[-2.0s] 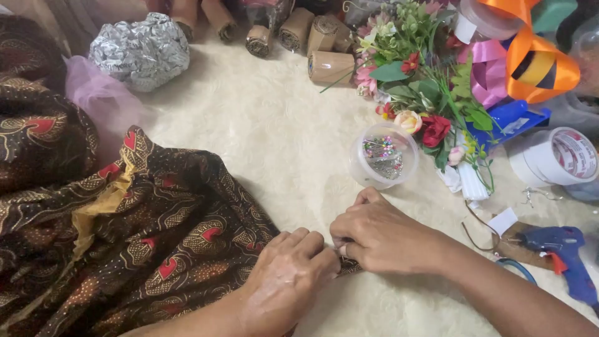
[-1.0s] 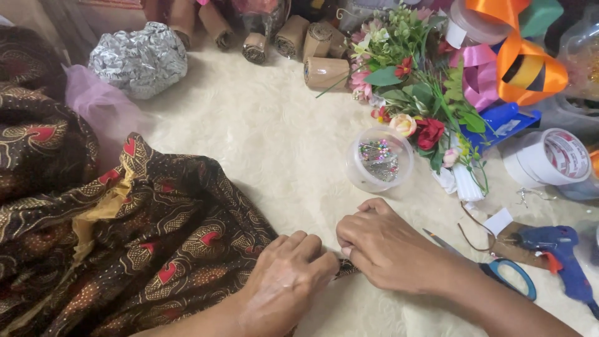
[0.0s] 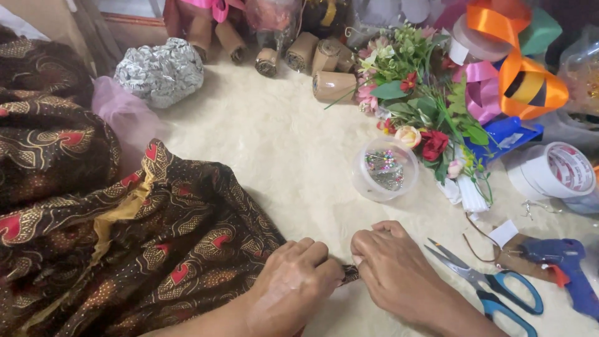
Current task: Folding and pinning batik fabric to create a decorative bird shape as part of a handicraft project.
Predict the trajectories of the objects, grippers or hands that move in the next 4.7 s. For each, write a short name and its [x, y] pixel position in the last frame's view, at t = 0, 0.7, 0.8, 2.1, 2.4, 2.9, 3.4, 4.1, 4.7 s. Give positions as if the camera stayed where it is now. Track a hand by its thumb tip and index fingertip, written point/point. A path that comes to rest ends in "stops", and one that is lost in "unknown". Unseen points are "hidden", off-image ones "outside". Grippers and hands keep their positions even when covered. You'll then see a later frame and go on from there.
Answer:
left hand: [333, 273]/[330, 276] [326, 273]/[327, 276] [328, 275]/[328, 277] [323, 279]/[328, 289] [344, 282]/[333, 279] [340, 271]/[333, 278] [337, 272]/[330, 279] [337, 266]/[331, 277] [340, 269]/[336, 270]
right hand: [362, 255]/[361, 263] [360, 253]/[361, 262] [364, 256]/[360, 264] [368, 266]/[373, 272] [368, 265]/[369, 271] [363, 267]/[369, 274] [362, 263]/[365, 272] [362, 266]/[365, 273] [359, 262]/[361, 269]

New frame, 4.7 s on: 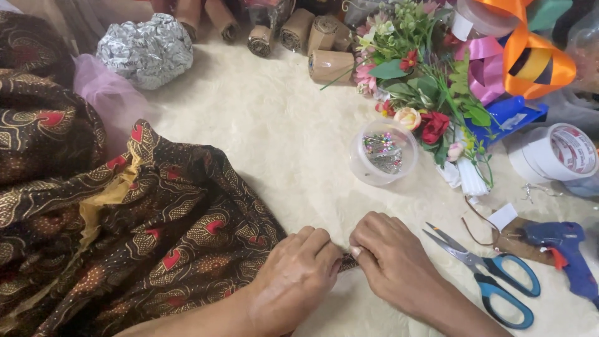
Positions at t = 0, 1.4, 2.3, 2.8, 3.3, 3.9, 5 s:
left hand: [338, 254]/[333, 256] [337, 253]/[329, 260] [342, 254]/[335, 259] [343, 267]/[336, 266] [344, 265]/[333, 265] [337, 272]/[333, 258] [337, 261]/[327, 263]
right hand: [357, 247]/[359, 255] [354, 249]/[356, 253] [349, 246]/[356, 253] [346, 244]/[349, 252] [354, 246]/[360, 255] [358, 254]/[359, 262] [369, 270]/[357, 268]

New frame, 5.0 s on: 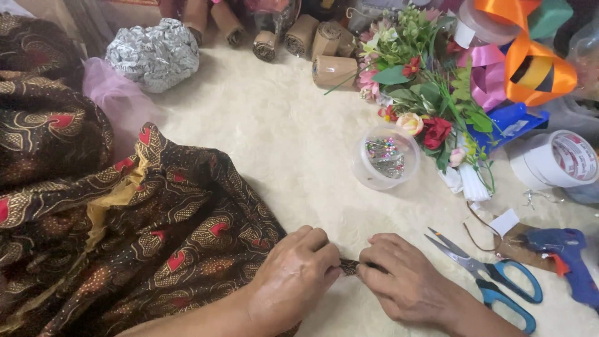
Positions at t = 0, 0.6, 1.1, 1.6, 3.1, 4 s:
right hand: [371, 273]/[358, 271] [360, 275]/[359, 276] [357, 275]/[365, 275] [354, 280]/[351, 267] [365, 306]/[364, 275] [354, 306]/[358, 274]

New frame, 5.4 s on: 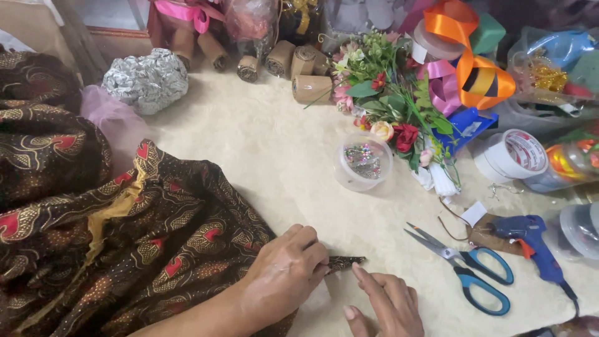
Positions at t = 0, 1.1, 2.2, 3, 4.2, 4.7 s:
brown batik fabric with red and gold pattern: [126, 232] [128, 232] [128, 234] [100, 251] [116, 259] [105, 267]
left hand: [324, 264]/[318, 263] [316, 264]/[317, 269] [326, 262]/[325, 268] [311, 260]/[323, 238] [316, 251]/[314, 247] [304, 233]/[298, 246]
right hand: [349, 304]/[357, 265] [335, 309]/[343, 262] [343, 298]/[353, 259] [365, 254]/[359, 244] [354, 250]/[350, 248] [392, 230]/[380, 196]

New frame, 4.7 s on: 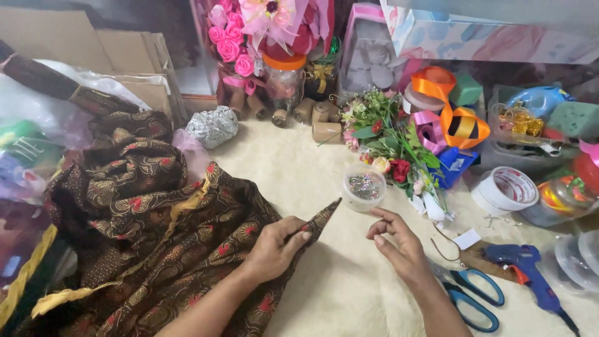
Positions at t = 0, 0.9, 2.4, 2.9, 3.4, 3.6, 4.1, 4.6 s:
brown batik fabric with red and gold pattern: [178, 236] [173, 234] [175, 223] [175, 225] stops
left hand: [308, 231]/[304, 243] [306, 234]/[303, 249] [320, 231]/[317, 226] [323, 235]/[318, 230] [322, 236]/[320, 228] [322, 237]/[319, 232] [308, 228]/[317, 237] [299, 229]/[305, 230]
right hand: [377, 235]/[371, 210] [305, 231]/[301, 228] [323, 223]/[324, 226] [331, 216]/[324, 220] [335, 212]/[326, 212] [334, 213]/[325, 207] [321, 220]/[308, 212] [300, 205]/[301, 214]

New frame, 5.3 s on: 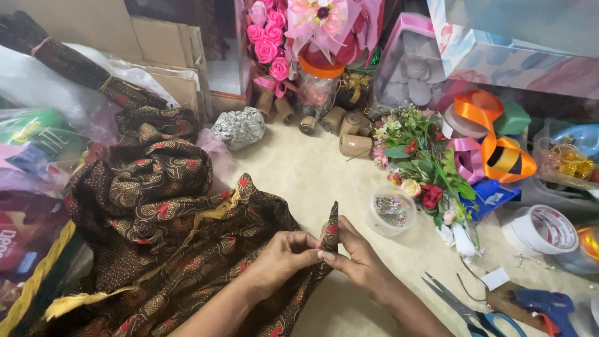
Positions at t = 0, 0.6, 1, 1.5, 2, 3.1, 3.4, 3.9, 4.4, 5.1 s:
brown batik fabric with red and gold pattern: [197, 243] [198, 243] [198, 243] [198, 246] [199, 244] [202, 228] [201, 225] [207, 217] stops
short brown wire tie: [471, 271] [471, 271] [471, 271] [471, 271] [471, 271] [471, 271] [471, 271] [471, 271] [471, 271] [449, 241]
left hand: [328, 253]/[323, 255] [337, 274]/[353, 263] [352, 284]/[352, 287] [353, 278]/[354, 289] [357, 278]/[353, 298] [344, 264]/[336, 266] [338, 261]/[337, 263] [326, 259]/[331, 266] [339, 259]/[332, 265] [334, 259]/[326, 265]
right hand: [323, 251]/[320, 246] [332, 266]/[326, 254] [352, 276]/[347, 273] [360, 277]/[352, 268] [361, 277]/[352, 271] [354, 267]/[345, 248] [348, 260]/[346, 253] [347, 257]/[345, 249] [484, 266]/[482, 252] [449, 247]/[449, 249]

